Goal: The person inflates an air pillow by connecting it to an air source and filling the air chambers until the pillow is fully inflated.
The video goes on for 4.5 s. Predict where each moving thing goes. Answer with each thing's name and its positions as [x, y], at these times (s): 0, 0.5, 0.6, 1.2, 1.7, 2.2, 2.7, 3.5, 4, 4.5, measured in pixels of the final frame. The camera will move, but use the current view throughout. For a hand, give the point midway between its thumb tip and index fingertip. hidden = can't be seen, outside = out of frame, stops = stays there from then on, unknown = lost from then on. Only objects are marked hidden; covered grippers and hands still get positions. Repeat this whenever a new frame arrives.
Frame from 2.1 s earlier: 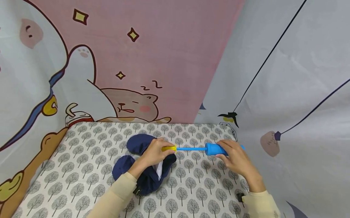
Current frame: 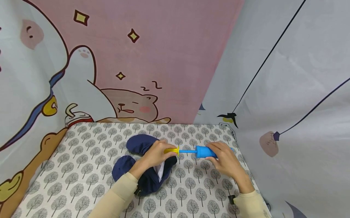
blue hand pump with yellow nozzle: [201, 152] [211, 150] [212, 150] [200, 150] [190, 151] [191, 152] [205, 151] [201, 149] [191, 150] [191, 151]
right hand: [210, 152] [220, 150] [220, 150] [206, 150] [195, 151] [197, 152] [214, 151] [208, 149] [197, 150] [197, 152]

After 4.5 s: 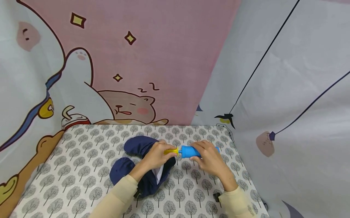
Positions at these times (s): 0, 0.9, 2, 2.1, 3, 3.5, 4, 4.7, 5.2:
blue hand pump with yellow nozzle: [188, 152] [210, 151] [188, 151] [187, 151] [204, 150] [208, 150] [197, 150] [187, 150] [195, 150]
right hand: [194, 153] [218, 151] [194, 151] [192, 151] [211, 150] [215, 150] [203, 150] [192, 151] [201, 150]

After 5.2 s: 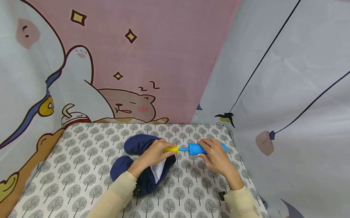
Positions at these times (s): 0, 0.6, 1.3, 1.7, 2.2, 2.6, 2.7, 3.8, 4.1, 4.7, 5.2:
blue hand pump with yellow nozzle: [195, 149] [206, 148] [193, 149] [187, 148] [198, 150] [210, 150] [211, 150] [191, 150] [187, 151] [202, 151] [209, 149]
right hand: [201, 149] [213, 148] [198, 149] [192, 148] [205, 151] [218, 151] [219, 151] [197, 151] [193, 152] [211, 151] [217, 149]

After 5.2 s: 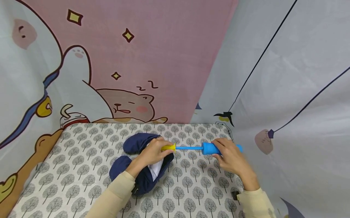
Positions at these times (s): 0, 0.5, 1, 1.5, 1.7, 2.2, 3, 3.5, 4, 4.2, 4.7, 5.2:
blue hand pump with yellow nozzle: [208, 148] [199, 149] [190, 148] [187, 150] [193, 149] [207, 148] [199, 148] [189, 148] [189, 149] [194, 148] [209, 148] [209, 147]
right hand: [216, 148] [205, 149] [196, 148] [193, 150] [200, 150] [215, 147] [205, 148] [195, 149] [195, 149] [201, 148] [217, 147] [217, 146]

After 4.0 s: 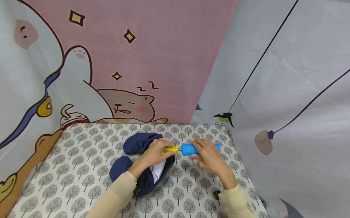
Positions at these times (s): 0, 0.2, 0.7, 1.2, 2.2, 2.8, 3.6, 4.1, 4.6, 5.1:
blue hand pump with yellow nozzle: [189, 150] [194, 149] [209, 148] [209, 147] [188, 149] [189, 150] [209, 148] [197, 147] [187, 148] [194, 148]
right hand: [195, 149] [201, 149] [217, 148] [217, 147] [193, 149] [195, 150] [216, 148] [204, 148] [193, 149] [200, 148]

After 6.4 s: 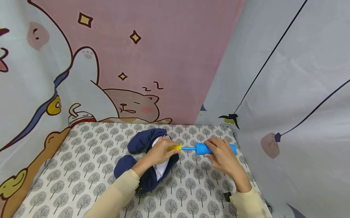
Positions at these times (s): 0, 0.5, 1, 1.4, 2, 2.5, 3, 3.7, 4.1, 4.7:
blue hand pump with yellow nozzle: [202, 149] [193, 150] [193, 150] [208, 151] [207, 151] [196, 150] [193, 151] [217, 150] [212, 150] [200, 148]
right hand: [208, 149] [198, 150] [198, 150] [216, 151] [213, 151] [202, 151] [198, 152] [224, 150] [220, 150] [205, 148]

